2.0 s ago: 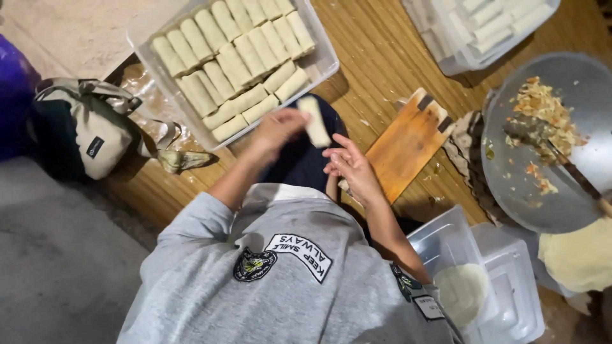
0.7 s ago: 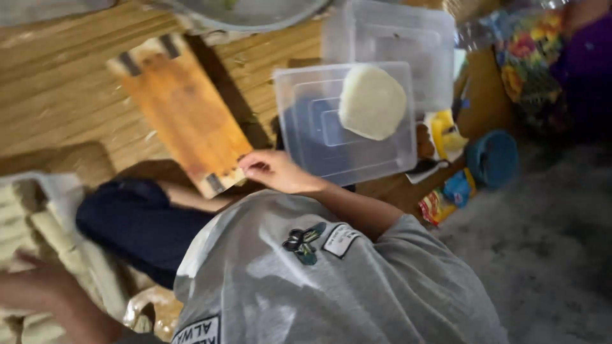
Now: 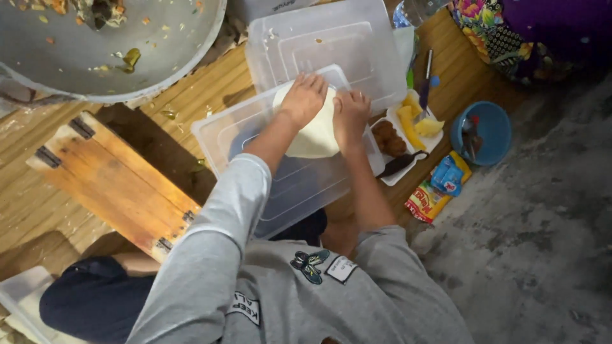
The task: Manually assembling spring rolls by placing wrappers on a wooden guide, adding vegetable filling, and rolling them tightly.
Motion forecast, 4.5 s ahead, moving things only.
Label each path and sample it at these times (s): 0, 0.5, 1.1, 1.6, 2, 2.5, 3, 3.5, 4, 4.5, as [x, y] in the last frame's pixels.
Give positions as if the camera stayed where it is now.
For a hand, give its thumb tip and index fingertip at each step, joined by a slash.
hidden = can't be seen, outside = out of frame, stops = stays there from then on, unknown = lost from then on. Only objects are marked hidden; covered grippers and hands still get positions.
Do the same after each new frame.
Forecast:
spring roll wrapper: [311, 124] [310, 126] [309, 131] [290, 165] [252, 208] [162, 234] [120, 217] [150, 210] [73, 155] [126, 178]
left hand: [315, 96]/[325, 83] [315, 87]/[316, 91] [312, 103]/[308, 104] [281, 185]/[278, 184] [227, 252]/[234, 210] [135, 267]/[132, 261] [64, 263]/[42, 268] [99, 247]/[101, 236] [42, 198]/[38, 167] [141, 220]/[120, 197]
right hand: [333, 100]/[337, 95] [331, 100]/[337, 101] [326, 109]/[331, 108] [306, 187]/[302, 182] [230, 210]/[222, 203] [148, 224]/[146, 216] [100, 231]/[99, 232] [152, 208]/[135, 204] [106, 154]/[83, 153] [166, 190]/[149, 183]

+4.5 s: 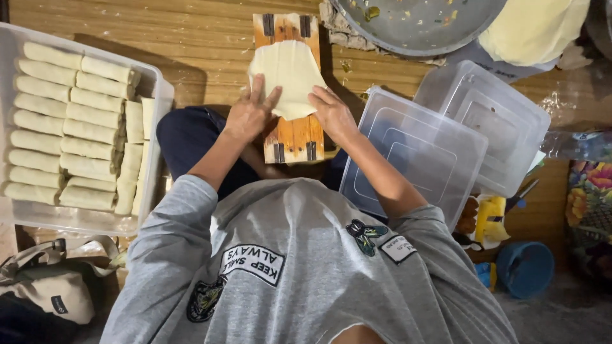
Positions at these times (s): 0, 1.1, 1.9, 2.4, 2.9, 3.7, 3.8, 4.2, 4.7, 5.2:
portion of vegetable filling: hidden hidden outside outside [412, 9] [287, 104] [282, 112] [280, 103] [289, 108] [290, 111]
left hand: [272, 117]/[278, 88] [287, 126]/[267, 93] [286, 124]/[268, 93] [287, 125]/[271, 92] [287, 126]/[271, 95] [276, 123]/[267, 107] [273, 125]/[266, 115] [283, 116]/[282, 112] [279, 126]/[277, 98] [282, 123]/[284, 108]
right hand: [313, 110]/[309, 96] outside outside outside [414, 14]/[410, 10] [294, 105]/[284, 99] [290, 116]/[280, 107] [287, 110]/[288, 109] [294, 126]/[289, 94] [293, 123]/[291, 106]

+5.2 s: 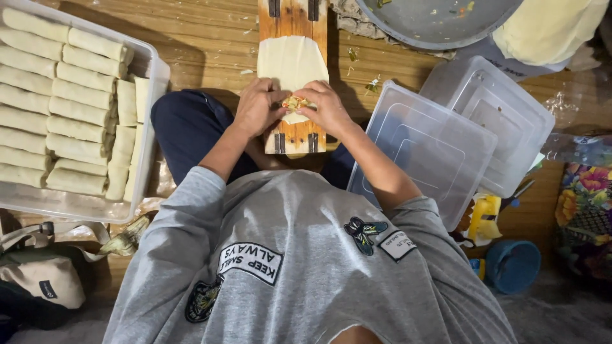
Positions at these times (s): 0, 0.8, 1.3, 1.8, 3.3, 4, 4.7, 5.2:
left hand: [285, 113]/[288, 98] [277, 109]/[274, 107] [293, 127]/[293, 124] [295, 117]/[294, 110] [306, 123]/[308, 95] [308, 127]/[313, 98] [303, 133]/[303, 90] [303, 119]/[307, 93]
right hand: [297, 114]/[296, 96] [311, 103]/[306, 101] [317, 95]/[308, 94] [307, 118]/[307, 109] [313, 96]/[311, 91] [316, 123]/[332, 109] [303, 138]/[322, 118] [314, 139]/[323, 120]

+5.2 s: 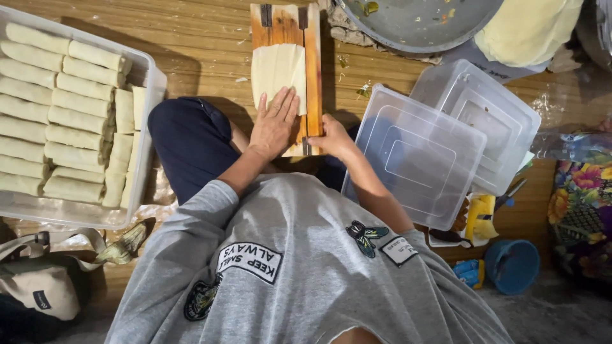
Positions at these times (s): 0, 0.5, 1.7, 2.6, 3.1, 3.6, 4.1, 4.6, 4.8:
left hand: [295, 122]/[297, 97] [278, 109]/[252, 86] [276, 101]/[272, 97] [287, 108]/[277, 90] [286, 109]/[276, 85] [291, 85]/[272, 55] [260, 84]/[259, 71] [278, 100]/[278, 85] [281, 101]/[279, 85]
right hand: [306, 142]/[315, 123] [302, 107]/[302, 96] [267, 73]/[273, 57] [270, 64]/[278, 42] [275, 37]/[284, 35] [315, 100]/[314, 97] [281, 60]/[283, 62] [278, 55]/[282, 60] [278, 53]/[282, 59]

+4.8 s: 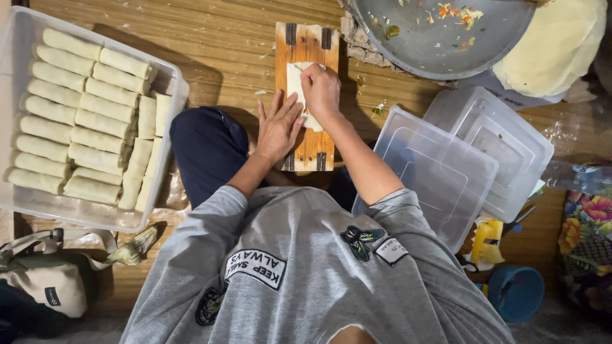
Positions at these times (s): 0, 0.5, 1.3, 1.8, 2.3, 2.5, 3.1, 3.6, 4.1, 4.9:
left hand: [302, 121]/[301, 106] [300, 116]/[303, 104] [292, 87]/[294, 73] [299, 131]/[295, 118] [301, 129]/[300, 124] [297, 139]/[298, 123] [295, 138]/[295, 123] [297, 115]/[295, 113] [300, 115]/[303, 101] [297, 90]/[299, 82]
right hand: [303, 75]/[306, 80] [305, 79]/[310, 84] [317, 84]/[314, 81] [317, 137]/[320, 120] [314, 138]/[312, 125] [316, 140]/[314, 125] [312, 142]/[314, 124] [321, 118]/[315, 115] [316, 111]/[315, 106] [324, 91]/[316, 87]

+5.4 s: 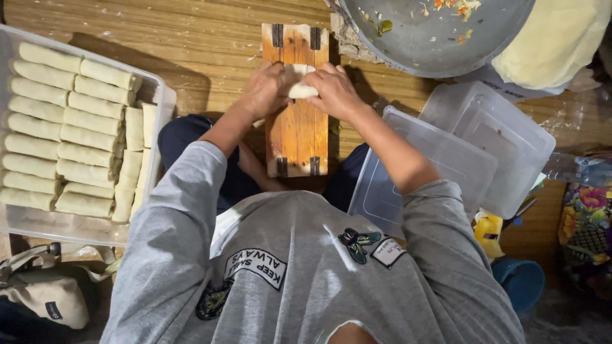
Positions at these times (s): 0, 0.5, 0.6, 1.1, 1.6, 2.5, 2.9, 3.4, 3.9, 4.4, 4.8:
spring roll wrapper: [300, 84] [302, 68] [304, 66] [296, 71] [288, 123] [279, 134] [277, 138] [273, 121] [187, 145] [47, 185] [49, 187]
left hand: [288, 98]/[294, 78] [291, 59]/[292, 48] [297, 69]/[296, 56] [287, 78]/[285, 57] [276, 121]/[265, 90] [272, 100]/[265, 124] [273, 135]/[273, 124] [267, 121]/[264, 119] [162, 154]/[154, 154] [50, 182]/[48, 192] [48, 184]/[43, 191]
right hand: [312, 97]/[303, 82] [313, 62]/[304, 56] [307, 64]/[305, 62] [305, 81]/[303, 72] [291, 130]/[304, 103] [287, 138]/[280, 128] [278, 156]/[279, 136] [276, 138]/[280, 111] [249, 160]/[249, 126] [257, 168]/[257, 137] [261, 170]/[261, 139]

